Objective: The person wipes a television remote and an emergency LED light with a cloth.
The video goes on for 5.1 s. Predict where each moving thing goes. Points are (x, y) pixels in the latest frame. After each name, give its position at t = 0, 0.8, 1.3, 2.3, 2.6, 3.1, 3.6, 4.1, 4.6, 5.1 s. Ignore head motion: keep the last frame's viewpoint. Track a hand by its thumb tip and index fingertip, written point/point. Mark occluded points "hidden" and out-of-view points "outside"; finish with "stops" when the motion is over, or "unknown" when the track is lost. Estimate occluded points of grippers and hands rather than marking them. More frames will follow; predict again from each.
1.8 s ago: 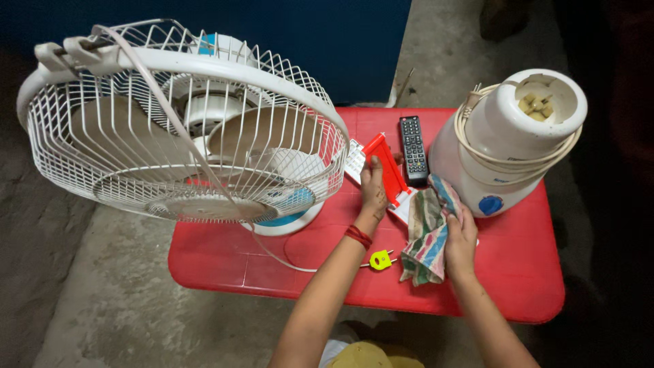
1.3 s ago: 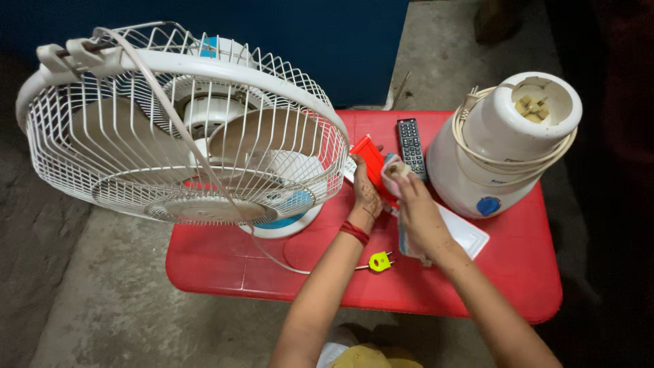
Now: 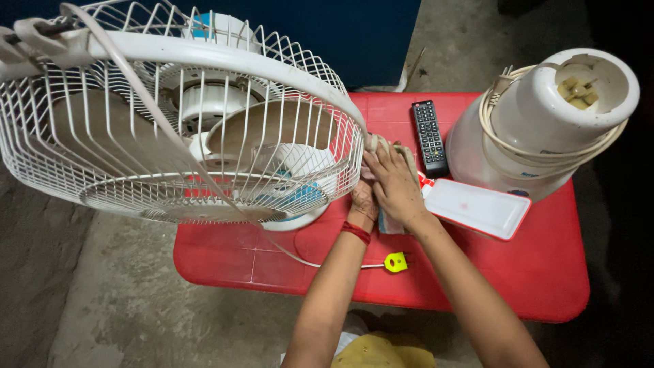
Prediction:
red and white folding LED light: (425, 190) (426, 187) (439, 195) (399, 185) (404, 188) (403, 188) (413, 192) (420, 192) (418, 192) (413, 191)
striped cloth: (391, 182) (391, 181) (407, 192) (438, 222) (459, 237) (447, 220) (489, 247) (499, 257) (507, 253) (466, 249)
left hand: (355, 160)/(370, 141) (346, 160)/(366, 144) (351, 154)/(375, 141) (401, 173)/(401, 164) (395, 178)/(389, 174) (403, 213)/(388, 193) (415, 216)/(392, 187) (416, 212)/(392, 180) (417, 214)/(392, 186) (406, 211)/(392, 179)
right hand: (377, 182)/(368, 152) (365, 180)/(359, 146) (390, 199)/(393, 160) (417, 222)/(415, 185) (438, 235)/(435, 200) (429, 219)/(422, 186) (468, 246)/(463, 210) (486, 258)/(479, 224) (495, 253)/(482, 219) (445, 252)/(427, 222)

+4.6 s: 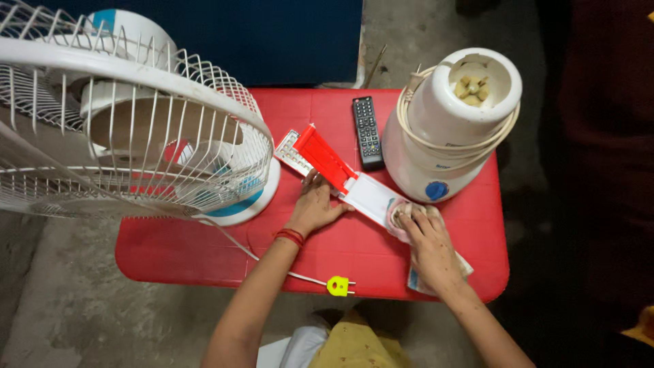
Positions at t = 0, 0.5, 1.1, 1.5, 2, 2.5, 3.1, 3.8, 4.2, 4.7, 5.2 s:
red and white folding LED light: (355, 189) (351, 189) (348, 186) (348, 185) (345, 184) (342, 180) (347, 181) (340, 179) (343, 185) (345, 183) (346, 179)
striped cloth: (427, 245) (391, 243) (400, 251) (370, 232) (406, 252) (390, 218) (405, 232) (386, 215) (385, 221) stops
left hand: (353, 210)/(331, 184) (344, 208)/(332, 177) (345, 207)/(329, 174) (334, 195)/(329, 175) (342, 206)/(327, 173) (340, 203)/(329, 173) (342, 203)/(329, 173) (344, 207)/(330, 178) (332, 205)/(332, 192) (326, 201)/(332, 186) (339, 204)/(348, 182)
right hand: (418, 246)/(404, 213) (373, 247)/(356, 218) (385, 252)/(368, 226) (350, 229)/(333, 202) (390, 251)/(372, 225) (354, 215)/(352, 186) (369, 230)/(370, 198) (353, 211)/(350, 180) (354, 216)/(351, 188) (353, 216)/(352, 189) (359, 226)/(353, 191)

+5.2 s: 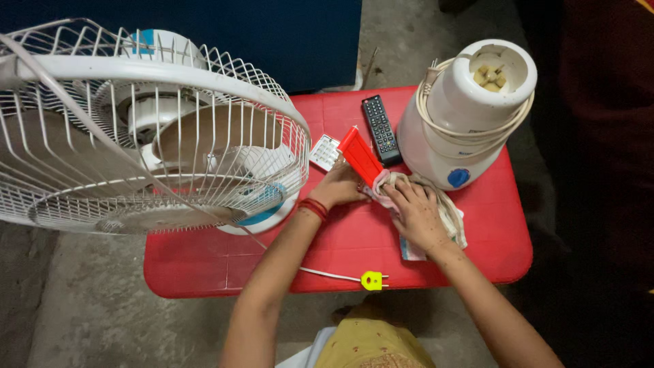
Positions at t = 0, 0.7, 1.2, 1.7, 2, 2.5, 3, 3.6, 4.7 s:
red and white folding LED light: (373, 176) (372, 181) (368, 179) (366, 169) (368, 169) (363, 169) (365, 162) (369, 170) (369, 178)
striped cloth: (424, 213) (432, 218) (423, 207) (440, 222) (430, 223) (364, 207) (372, 204) (375, 207) (379, 197)
left hand: (369, 201)/(374, 179) (353, 192)/(353, 172) (352, 188)/(349, 178) (330, 177)/(331, 159) (329, 159)/(357, 162) (337, 158)/(356, 153) (341, 159)/(357, 153) (346, 164)/(359, 160) (352, 163)/(362, 160)
right hand: (395, 220)/(387, 185) (402, 222)/(392, 193) (383, 210)/(389, 171) (398, 227)/(408, 191) (408, 219)/(401, 193) (363, 179)/(365, 158) (368, 192)/(375, 166) (364, 190)/(374, 169) (378, 172)/(379, 152)

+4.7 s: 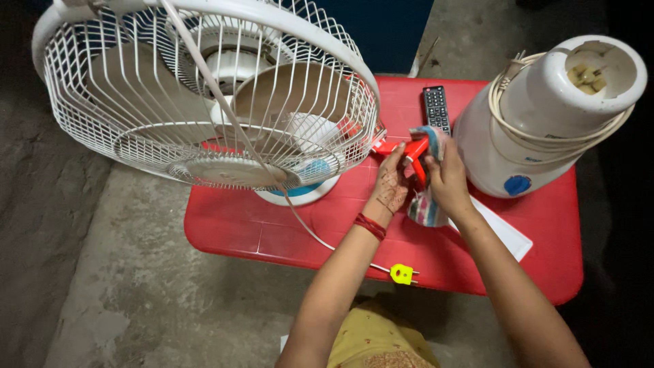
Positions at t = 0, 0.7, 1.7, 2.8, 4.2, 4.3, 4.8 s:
red and white folding LED light: (416, 162) (439, 155) (444, 148) (459, 136) (426, 120) (424, 120) (424, 115)
striped cloth: (427, 182) (445, 201) (479, 162) (459, 173) (470, 165) stops
left hand: (401, 143)/(412, 142) (422, 142)/(437, 138) (442, 130)/(439, 110) (438, 140)/(385, 94) (415, 84)/(410, 79) (414, 82)/(406, 76) (412, 78)/(403, 72)
right hand: (430, 156)/(436, 134) (452, 178)/(455, 159) (497, 139)/(506, 114) (422, 129)/(419, 114) (403, 116)/(425, 89) (404, 119)/(425, 93) (421, 135)/(439, 103)

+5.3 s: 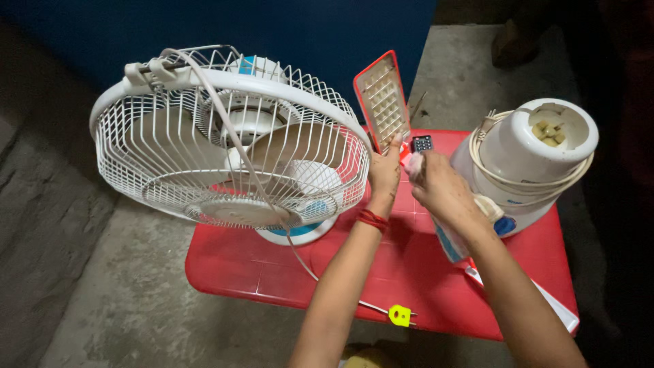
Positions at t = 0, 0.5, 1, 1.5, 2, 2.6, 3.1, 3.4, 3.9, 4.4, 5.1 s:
red and white folding LED light: (414, 166) (422, 171) (439, 197) (428, 188) (426, 183) (413, 177) (414, 182) (432, 198) (435, 201) (451, 211) (488, 241)
striped cloth: (456, 211) (456, 214) (469, 213) (482, 261) (477, 261) (460, 250) (455, 250) (461, 257) (476, 269) (476, 273) (501, 293)
left hand: (399, 135)/(385, 129) (405, 147)/(397, 137) (394, 149)/(388, 142) (374, 124)/(370, 119) (419, 170)/(420, 165) (407, 162)/(408, 157) (392, 158)/(409, 159) (418, 181)/(436, 182) (428, 190)/(429, 181) (463, 210)/(462, 209) (485, 253)/(476, 244)
right hand: (417, 186)/(428, 161) (420, 182)/(429, 167) (476, 208)/(494, 191) (504, 266)/(519, 238) (496, 272)/(498, 237) (437, 266)/(444, 233) (439, 268)/(438, 234) (439, 265)/(441, 231) (480, 278)/(491, 253) (485, 267)/(499, 253) (496, 292)/(507, 266)

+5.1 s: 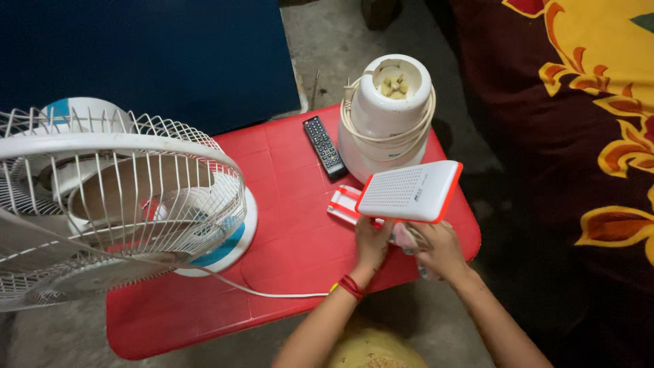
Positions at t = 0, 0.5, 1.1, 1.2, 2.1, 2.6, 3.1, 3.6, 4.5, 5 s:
red and white folding LED light: (393, 202) (382, 196) (331, 198) (334, 200) (343, 210) (330, 213) (323, 216) (328, 217) (324, 229) (325, 229)
striped cloth: (415, 245) (405, 244) (407, 249) (406, 248) (402, 251) (380, 264) (370, 265) (352, 246) (319, 222) (327, 222)
left hand: (393, 215)/(386, 209) (370, 201)/(362, 176) (309, 179)/(298, 172) (311, 182)/(303, 171) (335, 227)/(320, 196) (345, 209)/(297, 199) (338, 216)/(290, 199) (317, 220)/(321, 202) (305, 214)/(323, 204) (303, 223)/(321, 212)
right hand: (413, 246)/(411, 220) (397, 248)/(386, 213) (395, 249)/(376, 221) (395, 248)/(377, 221) (395, 223)/(388, 208) (368, 243)/(360, 221) (368, 255)/(348, 232) (353, 238)/(352, 210) (302, 236)/(299, 204) (307, 235)/(302, 211)

